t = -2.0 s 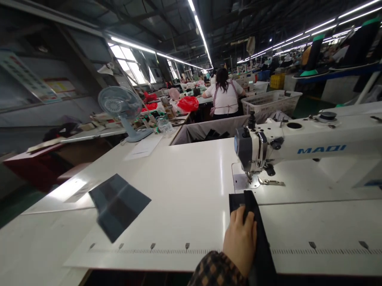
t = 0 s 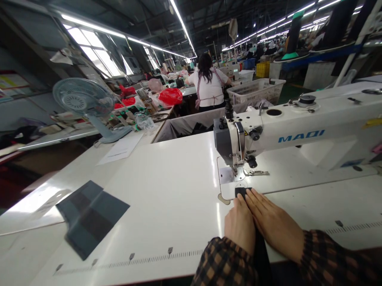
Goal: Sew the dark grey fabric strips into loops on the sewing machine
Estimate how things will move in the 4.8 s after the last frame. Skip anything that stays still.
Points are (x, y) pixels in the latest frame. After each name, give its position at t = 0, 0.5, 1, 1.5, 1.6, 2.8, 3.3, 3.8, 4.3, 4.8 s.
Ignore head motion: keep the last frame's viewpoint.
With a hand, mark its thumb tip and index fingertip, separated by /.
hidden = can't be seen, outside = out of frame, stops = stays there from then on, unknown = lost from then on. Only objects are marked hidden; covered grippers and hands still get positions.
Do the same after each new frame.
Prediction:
dark grey fabric strip: (261, 258) (261, 253) (253, 225) (253, 223) (251, 223) (262, 257) (269, 269) (264, 249) (260, 240) (250, 233)
left hand: (242, 213)/(240, 196) (242, 209)/(242, 194) (237, 190)/(236, 181) (237, 189)/(238, 182) (237, 191)/(238, 185) outside outside (244, 208)/(239, 195) (242, 211)/(239, 195) (241, 201)/(245, 194)
right hand: (255, 216)/(244, 198) (255, 216)/(245, 198) (246, 195)/(235, 182) (245, 192)/(235, 179) (245, 193)/(236, 181) outside/(294, 274) outside (286, 241)/(277, 236) (253, 216)/(250, 193) (253, 223)/(243, 201)

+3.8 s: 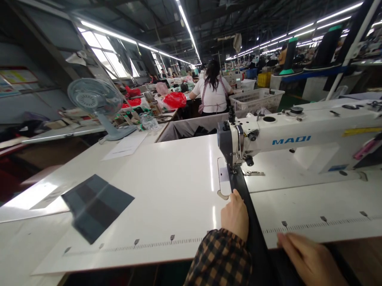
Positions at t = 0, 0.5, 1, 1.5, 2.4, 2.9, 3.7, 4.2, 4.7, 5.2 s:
dark grey fabric strip: (257, 238) (253, 231) (244, 223) (243, 221) (243, 210) (243, 208) (239, 195) (237, 183) (235, 173) (236, 173)
left hand: (240, 202)/(236, 192) (239, 205)/(236, 191) (238, 195)/(242, 190) (237, 195)/(239, 182) (234, 206)/(236, 191) (237, 195)/(242, 185) (236, 196)/(235, 181) (235, 193)/(234, 179) (235, 197)/(237, 177) (233, 194)/(239, 180)
right hand: (275, 231)/(269, 228) (248, 210)/(246, 190) (247, 215)/(239, 195) (244, 211)/(239, 193) (246, 209)/(237, 193) (250, 200)/(244, 193) (241, 204)/(238, 185) unknown

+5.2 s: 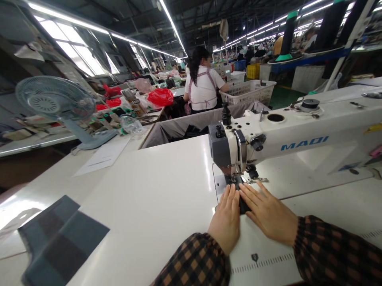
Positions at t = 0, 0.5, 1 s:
left hand: (236, 213)/(242, 194) (237, 212)/(242, 195) (237, 214)/(244, 202)
right hand: (248, 214)/(239, 195) (253, 209)/(246, 208) (253, 211)/(244, 208)

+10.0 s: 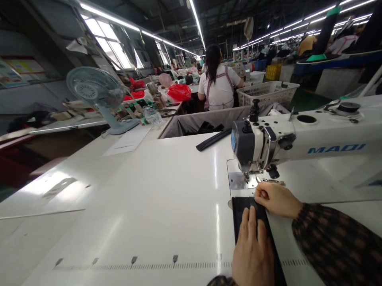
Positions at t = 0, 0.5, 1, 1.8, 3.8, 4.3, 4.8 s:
dark grey fabric strip: (272, 258) (275, 261) (274, 270) (271, 259) (281, 279) outside (283, 267)
left hand: (262, 241)/(263, 223) (258, 236)/(261, 220) (252, 229)/(251, 207) (254, 217)/(255, 201) outside outside (256, 218)/(253, 203)
right hand: (259, 197)/(261, 199) (267, 225)/(256, 208) (265, 226)/(256, 207) (263, 219)/(252, 201) unknown

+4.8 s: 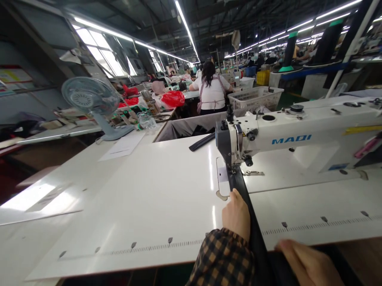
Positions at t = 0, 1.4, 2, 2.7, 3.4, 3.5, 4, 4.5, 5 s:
dark grey fabric strip: (257, 238) (245, 223) (245, 208) (240, 186) (236, 185) (236, 185) (239, 183) (237, 174) (236, 174)
left hand: (237, 203)/(236, 192) (236, 198)/(237, 182) (239, 197)/(245, 180) (237, 194)/(245, 176) (234, 205)/(237, 210) (236, 206)/(238, 214) (234, 194)/(238, 181) (232, 200)/(240, 182) (232, 194)/(237, 178)
right hand: (281, 250)/(268, 238) (245, 208)/(238, 189) (247, 205)/(236, 185) (245, 202)/(235, 183) (242, 205)/(235, 190) (244, 208)/(237, 193) (248, 211)/(237, 195) (245, 205)/(238, 187) (247, 192)/(239, 190)

